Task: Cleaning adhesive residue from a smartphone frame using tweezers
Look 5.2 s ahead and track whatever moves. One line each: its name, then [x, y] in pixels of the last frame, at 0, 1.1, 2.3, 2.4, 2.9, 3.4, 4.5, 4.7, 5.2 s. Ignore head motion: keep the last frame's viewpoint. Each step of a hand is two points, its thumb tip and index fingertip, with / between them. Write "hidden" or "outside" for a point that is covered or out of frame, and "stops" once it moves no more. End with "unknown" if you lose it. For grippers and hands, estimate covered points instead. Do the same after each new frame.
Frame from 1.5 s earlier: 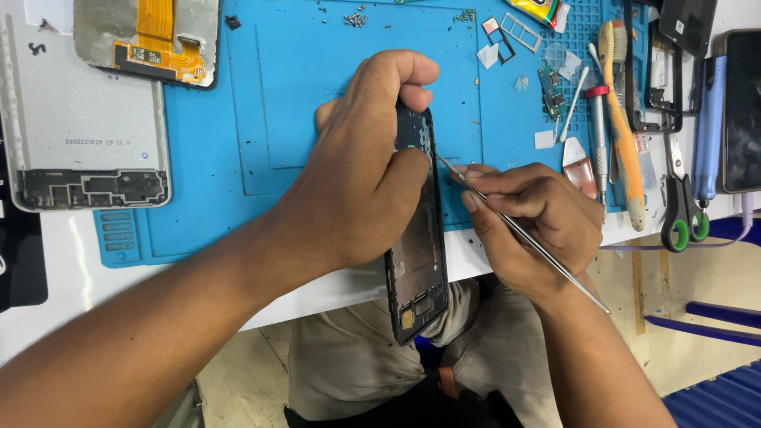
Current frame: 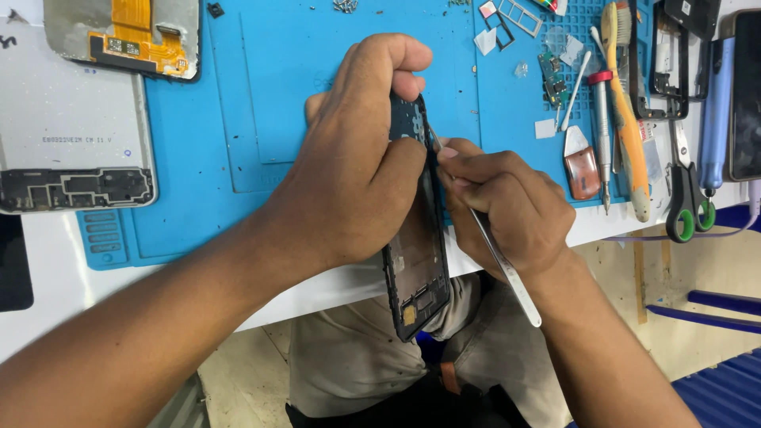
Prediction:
metal tweezers: [485, 228] [526, 222] [474, 229] [491, 223] [504, 240] [485, 237] [490, 232] [487, 234] [489, 241]
right hand: [446, 169]/[471, 200] [461, 176]/[494, 195] [435, 163]/[451, 190] [444, 160]/[447, 174] [450, 175]/[473, 202] [439, 174]/[452, 190] [449, 180]/[464, 181] [452, 188]/[473, 202] [453, 197]/[478, 216]

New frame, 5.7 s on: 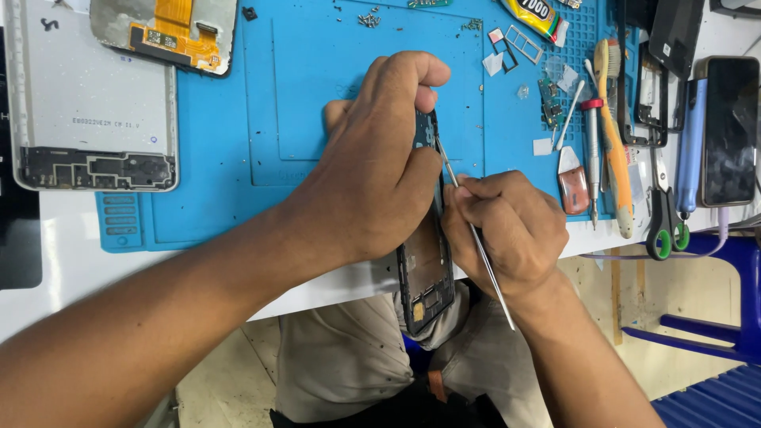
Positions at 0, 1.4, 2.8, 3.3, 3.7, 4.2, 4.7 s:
metal tweezers: [474, 233] [483, 228] [472, 221] [516, 223] [530, 229] [502, 239] [519, 218]
right hand: [454, 191]/[469, 212] [456, 178]/[475, 204] [447, 165]/[458, 190] [478, 164]/[494, 189] [505, 173]/[515, 194] [461, 176]/[472, 199] [483, 160]/[493, 180]

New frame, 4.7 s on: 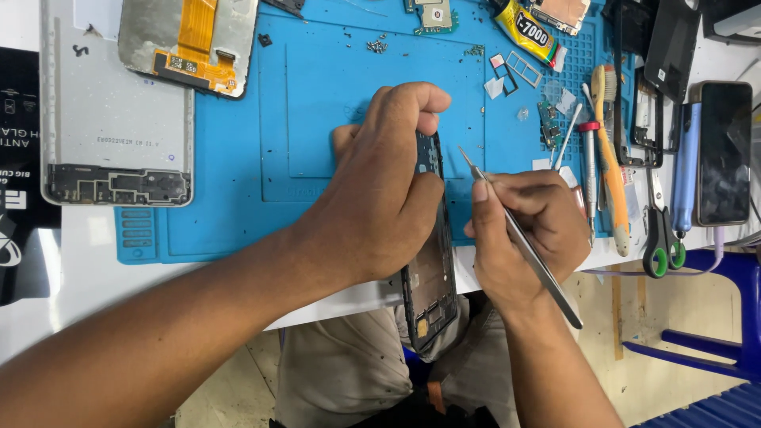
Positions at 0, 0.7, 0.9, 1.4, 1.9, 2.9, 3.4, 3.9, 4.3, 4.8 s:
metal tweezers: [520, 238] [505, 203] [513, 191] [470, 237] outside [540, 163] [504, 159] [470, 169] [487, 175] [502, 221]
left hand: [417, 185]/[448, 109] [423, 183]/[459, 107] [422, 189]/[462, 110] [417, 181]/[453, 106] [415, 184]/[453, 109] [415, 185]/[466, 106] [424, 183]/[469, 110] [421, 187]/[461, 102] [417, 186]/[458, 101] [419, 185]/[458, 107]
right hand: [486, 181]/[495, 201] [454, 173]/[457, 155] [455, 165]/[466, 172] [472, 187]/[476, 185] [644, 370]/[638, 361] [479, 175]/[473, 171] [470, 168]/[481, 198] [464, 182]/[466, 192] [470, 181]/[473, 198] [460, 227]/[461, 216]

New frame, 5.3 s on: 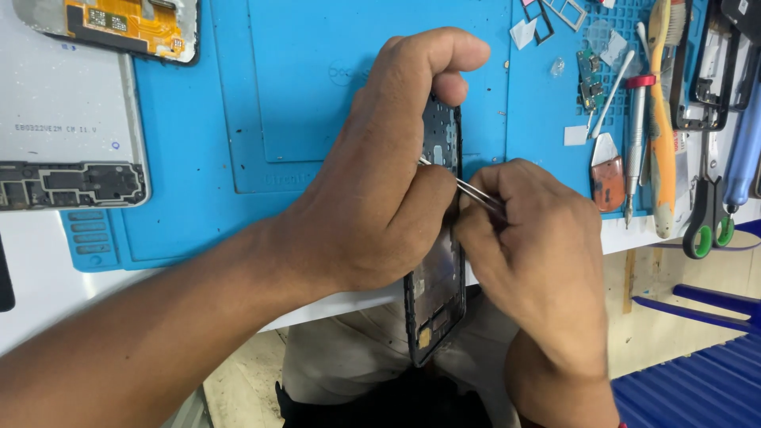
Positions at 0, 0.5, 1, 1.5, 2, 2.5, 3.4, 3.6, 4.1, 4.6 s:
black smartphone frame: [445, 240] [441, 238] [440, 238] [440, 239] [443, 243] [439, 246] [444, 252] [450, 257] stops
metal tweezers: [482, 199] [557, 200] [518, 207] [508, 193] [661, 194] [573, 215] [522, 238] [517, 230] [532, 227] [508, 233]
left hand: [422, 165]/[477, 58] [422, 167]/[472, 62] [417, 168]/[470, 58] [418, 164]/[469, 61] [423, 171]/[469, 58] [425, 171]/[465, 57] [439, 182]/[476, 64] stops
right hand: [478, 207]/[477, 206] [530, 206]/[529, 242] [466, 218]/[480, 217] [465, 194]/[471, 204] [745, 153]/[607, 139] [502, 166]/[529, 160] [481, 168]/[492, 192] [482, 164]/[492, 185] [484, 166]/[509, 188] [478, 162]/[494, 191]

